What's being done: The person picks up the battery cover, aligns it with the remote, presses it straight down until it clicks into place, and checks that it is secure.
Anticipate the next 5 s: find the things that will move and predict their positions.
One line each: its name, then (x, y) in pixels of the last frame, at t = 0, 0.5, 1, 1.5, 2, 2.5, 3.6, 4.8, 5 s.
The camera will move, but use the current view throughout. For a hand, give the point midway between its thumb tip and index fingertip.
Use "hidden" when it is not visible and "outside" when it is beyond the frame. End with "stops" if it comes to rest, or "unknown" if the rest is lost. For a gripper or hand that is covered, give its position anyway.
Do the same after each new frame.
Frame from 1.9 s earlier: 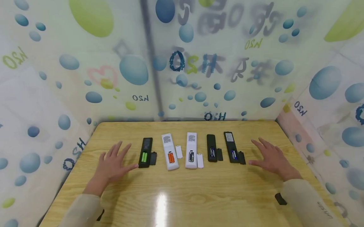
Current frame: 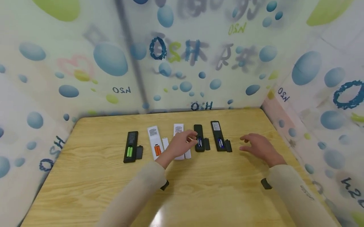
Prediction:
black remote with white label: (218, 136) (218, 136) (218, 136) (218, 135) (219, 135) (223, 134) (228, 138) (204, 127) (198, 128)
black battery cover: (229, 146) (229, 146) (229, 146) (230, 146) (234, 147) (236, 147) (240, 150) (226, 149) (221, 150)
left hand: (195, 138) (209, 143) (216, 143) (218, 142) (219, 142) (220, 143) (224, 140) (201, 132) (194, 133)
right hand: (238, 144) (229, 144) (227, 144) (227, 145) (233, 144) (234, 144) (240, 147) (226, 145) (221, 146)

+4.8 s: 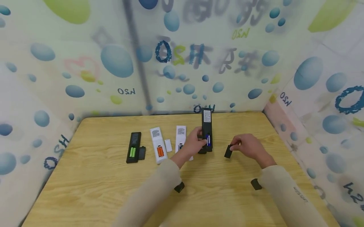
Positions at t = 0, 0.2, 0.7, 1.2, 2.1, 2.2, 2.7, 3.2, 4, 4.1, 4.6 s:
black remote with white label: (207, 129) (201, 130) (192, 137) (188, 146) (188, 151) stops
black battery cover: (229, 151) (223, 152) (213, 156) (208, 160) (202, 163) (201, 163) (191, 163) stops
left hand: (203, 134) (197, 135) (188, 141) (184, 144) (185, 148) stops
right hand: (228, 148) (223, 149) (212, 153) (206, 157) (200, 159) (199, 159) (190, 159) (186, 160) (187, 161) (187, 161) (191, 157)

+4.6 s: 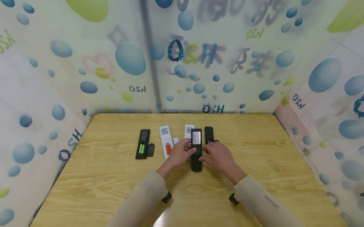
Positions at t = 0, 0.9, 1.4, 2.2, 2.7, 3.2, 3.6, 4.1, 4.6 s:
black remote with white label: (196, 149) (196, 149) (196, 150) (196, 149) (196, 150) (196, 150) (196, 149) (202, 147) (214, 144)
left hand: (194, 145) (193, 146) (193, 145) (193, 145) (193, 145) (193, 146) (192, 144) (198, 142) (209, 139)
right hand: (199, 156) (197, 156) (197, 156) (197, 155) (197, 155) (197, 156) (199, 154) (211, 150) (226, 148)

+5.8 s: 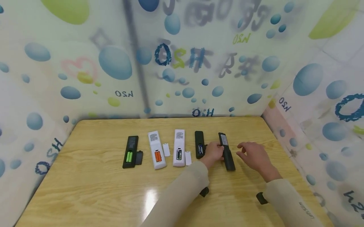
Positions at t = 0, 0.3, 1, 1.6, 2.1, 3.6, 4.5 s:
left hand: (220, 146) (220, 147) (220, 149) (199, 140) (192, 139) (196, 141) (195, 136)
right hand: (235, 150) (234, 151) (230, 151) (220, 150) (213, 150) (206, 151) (208, 149)

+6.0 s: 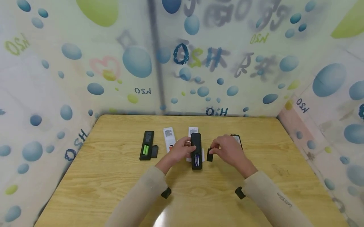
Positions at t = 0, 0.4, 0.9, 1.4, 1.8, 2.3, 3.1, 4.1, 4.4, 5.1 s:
black battery cover: (210, 155) (203, 158) (199, 161) (197, 163) (197, 165) stops
right hand: (207, 151) (200, 154) (196, 157) (194, 159) (194, 161) (195, 161) (199, 157) stops

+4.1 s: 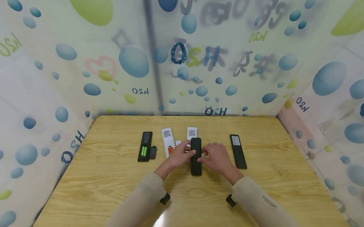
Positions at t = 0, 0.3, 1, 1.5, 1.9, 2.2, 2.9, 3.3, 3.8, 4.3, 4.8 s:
plain black remote: (196, 156) (197, 156) (196, 157) (195, 157) (196, 157) (197, 156) (203, 149) (212, 150) (220, 152) (222, 154) (221, 155)
left hand: (193, 148) (193, 147) (194, 148) (193, 148) (193, 148) (194, 146) (198, 140) (208, 141) (215, 142) stops
right hand: (197, 157) (197, 157) (197, 157) (196, 157) (197, 158) (198, 156) (210, 147) (227, 146) (233, 145) (232, 147) (230, 147)

